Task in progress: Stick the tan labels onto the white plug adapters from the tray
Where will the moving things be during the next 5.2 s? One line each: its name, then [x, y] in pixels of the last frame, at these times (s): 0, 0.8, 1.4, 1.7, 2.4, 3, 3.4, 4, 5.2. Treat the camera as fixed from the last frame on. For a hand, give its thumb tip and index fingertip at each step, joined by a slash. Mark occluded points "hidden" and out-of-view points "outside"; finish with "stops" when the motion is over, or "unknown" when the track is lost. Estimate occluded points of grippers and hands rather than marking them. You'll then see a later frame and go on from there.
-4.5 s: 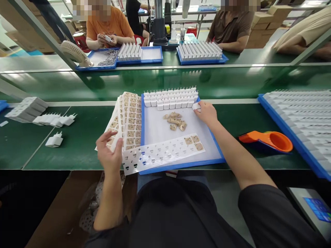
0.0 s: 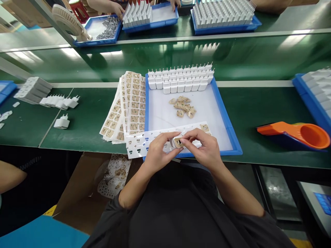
white plug adapter: [176, 142] [176, 141] [176, 142] [176, 141] [177, 140] [178, 136] [182, 137] [181, 139] [77, 120]
tan label: [178, 142] [179, 141] [178, 142] [177, 142] [176, 141] [176, 138] [178, 141] [177, 143] [189, 110]
left hand: [181, 147]/[179, 134] [181, 147]/[179, 134] [181, 148]/[179, 134] [180, 147]/[179, 134] [180, 145]/[178, 134] [178, 143]/[174, 133] [179, 141]/[176, 137] [179, 143]/[175, 138] [87, 121]/[78, 120]
right hand: [182, 139]/[183, 140] [183, 137]/[185, 138] [182, 138]/[183, 139] [180, 139]/[182, 138] [180, 137]/[181, 138] [178, 142]/[177, 132] [177, 138]/[179, 136] [180, 138]/[177, 135] [191, 110]/[188, 107]

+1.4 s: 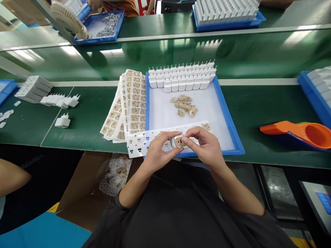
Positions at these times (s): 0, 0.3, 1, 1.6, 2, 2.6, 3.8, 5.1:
white plug adapter: [177, 142] [178, 142] [177, 141] [178, 137] [181, 138] [180, 141] [83, 119] [66, 124]
white label backing strip: [168, 139] [168, 139] [168, 139] [168, 139] [168, 139] [168, 139] [168, 139] [159, 141]
tan label: [179, 141] [179, 142] [177, 141] [177, 138] [179, 140] [178, 142] [191, 109] hidden
tan label: [206, 127] [206, 127] [206, 127] [206, 127] [206, 127] [206, 127] hidden [195, 138]
tan label: [210, 135] [210, 135] [210, 135] [210, 135] [210, 135] [210, 135] [210, 135] [195, 149]
left hand: [182, 147]/[180, 134] [182, 147]/[180, 134] [181, 145]/[180, 133] [179, 143]/[175, 132] [180, 141]/[177, 137] [180, 143]/[176, 138] [88, 121]/[79, 119] [189, 131]/[189, 134]
right hand: [183, 138]/[185, 138] [181, 138]/[183, 137] [181, 137]/[182, 137] [179, 141]/[178, 132] [178, 138]/[180, 135] [181, 138]/[178, 135] [192, 109]/[190, 106] [194, 135]/[191, 134]

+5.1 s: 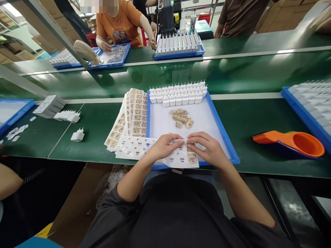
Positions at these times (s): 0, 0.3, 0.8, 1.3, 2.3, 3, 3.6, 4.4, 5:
white plug adapter: [166, 102] [166, 102] [166, 102] [166, 102] [166, 102] [166, 102] [166, 102] [166, 100] [169, 129]
white label backing strip: [157, 151] [157, 152] [155, 149] [153, 149] [144, 153] [138, 155] [172, 146] [176, 129] [176, 129]
tan label: [190, 147] [190, 149] [191, 148] [190, 144] [186, 139] [166, 155] [183, 148] [200, 141] [201, 143]
tan label: [192, 158] [191, 160] [192, 158] hidden hidden [157, 143] [208, 129] [208, 131] [207, 133]
left hand: [184, 141]/[185, 144] [185, 141]/[183, 145] [188, 147]/[187, 148] [186, 147]/[184, 148] [185, 142]/[185, 138] [150, 138]/[152, 128] [173, 141]/[177, 125] [167, 106]/[167, 95] [167, 129]/[163, 120]
right hand: [189, 145]/[187, 144] [190, 147]/[189, 148] [189, 147]/[190, 145] [193, 147]/[191, 142] [191, 136]/[191, 137] [170, 152]/[169, 153] [215, 138]/[213, 138] [205, 140]/[203, 141] [205, 142]/[203, 142]

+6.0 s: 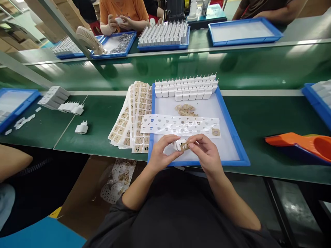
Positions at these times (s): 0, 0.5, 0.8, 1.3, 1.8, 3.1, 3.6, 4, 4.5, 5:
white plug adapter: [179, 145] [179, 143] [179, 144] [178, 144] [179, 143] [177, 142] [178, 145] [177, 146] [123, 131] [84, 128]
tan label: [185, 145] [181, 144] [180, 145] [180, 144] [179, 144] [177, 145] [178, 147] [176, 148] hidden hidden
left hand: [181, 152]/[178, 138] [182, 150]/[178, 138] [182, 150]/[178, 138] [182, 150]/[179, 138] [182, 150]/[178, 138] [180, 147]/[175, 143] [180, 149]/[177, 145] [180, 151]/[174, 141] [132, 134]/[120, 124] [92, 127]/[81, 129]
right hand: [188, 143]/[190, 143] [186, 142]/[188, 142] [185, 142]/[187, 143] [185, 142]/[187, 143] [183, 141]/[186, 142] [178, 139]/[181, 141] [182, 141]/[182, 142] [183, 148]/[182, 149] [201, 109]/[198, 105] [216, 124]/[214, 124]

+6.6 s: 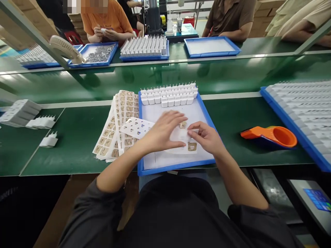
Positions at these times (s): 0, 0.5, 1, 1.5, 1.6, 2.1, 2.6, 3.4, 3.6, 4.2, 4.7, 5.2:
white plug adapter: [164, 103] [164, 103] [164, 103] [164, 102] [164, 102] [168, 120] [173, 141] [175, 146] stops
white label backing strip: [158, 134] [164, 148] [155, 146] stops
tan label: [192, 146] [198, 145] [201, 142] [203, 140] [207, 139] [217, 136] [189, 155] [180, 143] [179, 142] [180, 143] [177, 144] [179, 147]
left hand: [183, 144]/[188, 123] [188, 143]/[187, 133] [181, 142]/[182, 131] [165, 106]/[164, 95] [164, 105]/[165, 97] [166, 122]/[159, 109] [176, 150]/[170, 136] [177, 153]/[174, 139] [177, 152]/[174, 139] [177, 153]/[174, 140] [174, 152]/[170, 141] [175, 151]/[175, 150]
right hand: [189, 131]/[188, 130] [191, 144]/[188, 142] [204, 141]/[204, 141] [200, 137]/[198, 137] [201, 136]/[199, 136] [206, 134]/[206, 133] [182, 148]/[182, 146] [183, 140]/[184, 137] [183, 141]/[183, 138] [180, 142]/[182, 136] [175, 144]/[177, 137] [177, 145]/[176, 143]

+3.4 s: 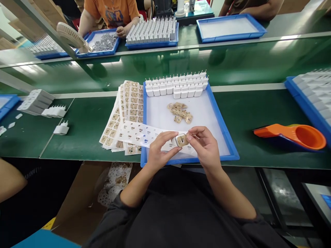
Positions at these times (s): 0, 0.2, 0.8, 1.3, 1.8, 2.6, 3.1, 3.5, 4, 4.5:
white plug adapter: [179, 141] [179, 141] [180, 141] [178, 141] [178, 140] [174, 139] [166, 139] [102, 112] [62, 132] [54, 135]
tan label: [182, 141] [182, 140] [181, 141] [178, 142] [179, 145] [185, 122] [188, 113] hidden hidden hidden
left hand: [181, 148]/[178, 134] [181, 147]/[179, 134] [181, 148]/[179, 135] [178, 147]/[174, 135] [179, 146]/[178, 145] [177, 146]/[170, 135] [171, 142]/[168, 131] [113, 115]/[99, 110] [71, 127]/[58, 136] [124, 133]/[121, 127]
right hand: [188, 136]/[189, 132] [188, 136]/[189, 133] [184, 137]/[188, 131] [179, 139]/[181, 132] [181, 140]/[181, 138] [186, 148]/[184, 149] [190, 113]/[187, 109] [188, 117]/[185, 115] [173, 123]/[177, 102] [173, 111]/[179, 116]

